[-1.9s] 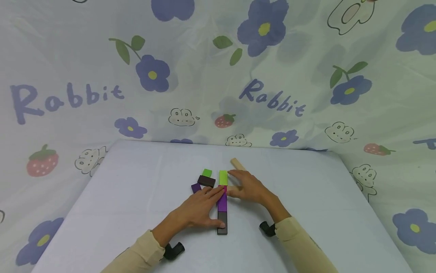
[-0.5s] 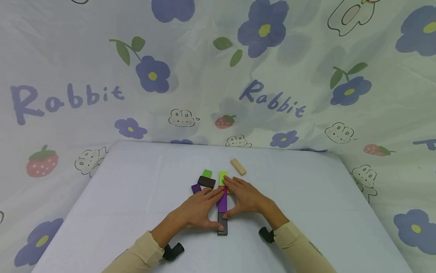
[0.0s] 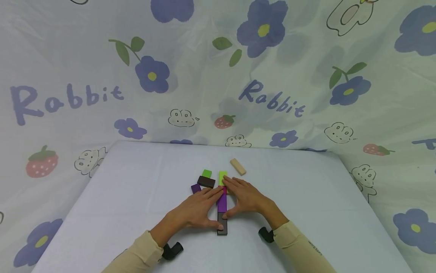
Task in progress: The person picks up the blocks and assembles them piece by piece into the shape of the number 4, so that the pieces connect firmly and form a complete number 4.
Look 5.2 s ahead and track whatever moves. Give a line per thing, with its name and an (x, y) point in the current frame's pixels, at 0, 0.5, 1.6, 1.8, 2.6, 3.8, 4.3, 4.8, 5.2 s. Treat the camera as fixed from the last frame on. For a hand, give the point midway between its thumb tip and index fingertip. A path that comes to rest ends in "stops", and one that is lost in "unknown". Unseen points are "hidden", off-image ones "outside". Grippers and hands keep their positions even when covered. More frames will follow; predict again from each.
dark brown rectangular block: (206, 181) (206, 181) (207, 183) (208, 183) (208, 185) (210, 190) stops
left hand: (216, 210) (212, 203) (201, 185) (201, 185) (201, 186) (203, 191) (203, 191) (205, 192) (206, 184)

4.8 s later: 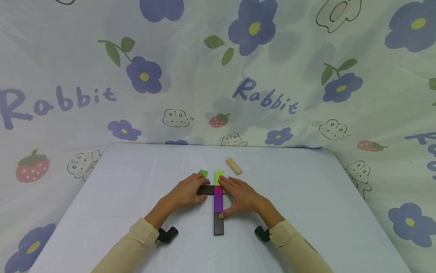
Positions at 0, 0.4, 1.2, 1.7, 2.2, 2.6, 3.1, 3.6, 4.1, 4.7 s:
left hand: (200, 192) (202, 184) (202, 179) (203, 179) (209, 173) (218, 165) (225, 165) stops

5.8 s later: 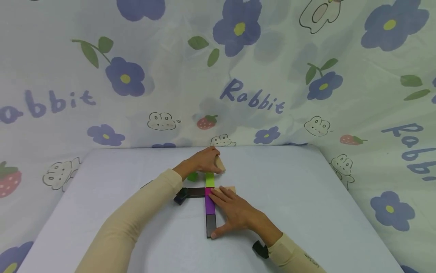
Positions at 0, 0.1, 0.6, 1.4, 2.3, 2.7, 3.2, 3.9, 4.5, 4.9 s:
long natural wood block: (219, 164) (219, 164) (213, 163) (205, 165) (199, 171) (196, 173) (192, 177) (188, 178) (181, 177) (178, 178)
small green square block: (193, 177) (193, 177) (193, 177) (193, 177) (193, 177) (193, 177) (186, 178) (182, 180) (175, 179) (172, 179)
left hand: (213, 164) (213, 163) (208, 163) (200, 166) (194, 172) (191, 174) (187, 177) (182, 178) (175, 178) (171, 178)

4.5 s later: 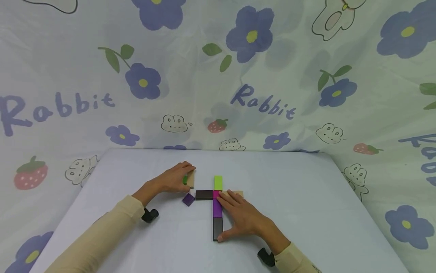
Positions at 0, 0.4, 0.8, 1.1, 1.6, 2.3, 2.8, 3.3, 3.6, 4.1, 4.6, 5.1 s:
left hand: (185, 179) (181, 178) (180, 182) (182, 196) (181, 205) (181, 203) (183, 200) (184, 198) (184, 197) (180, 184) (177, 175) (179, 177)

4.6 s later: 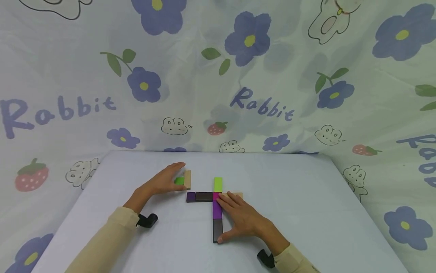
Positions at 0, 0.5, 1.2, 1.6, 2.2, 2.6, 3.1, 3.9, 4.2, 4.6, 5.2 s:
left hand: (177, 177) (179, 178) (184, 177) (183, 180) (184, 182) (186, 184) (186, 184) (186, 184) (183, 182) (174, 181) (171, 182)

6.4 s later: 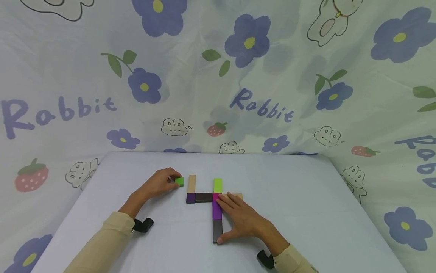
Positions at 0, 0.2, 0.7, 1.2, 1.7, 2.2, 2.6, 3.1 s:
small green square block: (179, 181) (179, 181) (181, 178) (181, 175) (184, 173) (185, 170) (186, 169) (190, 169)
left hand: (171, 183) (171, 183) (172, 179) (173, 176) (175, 173) (177, 171) (178, 170) (182, 169)

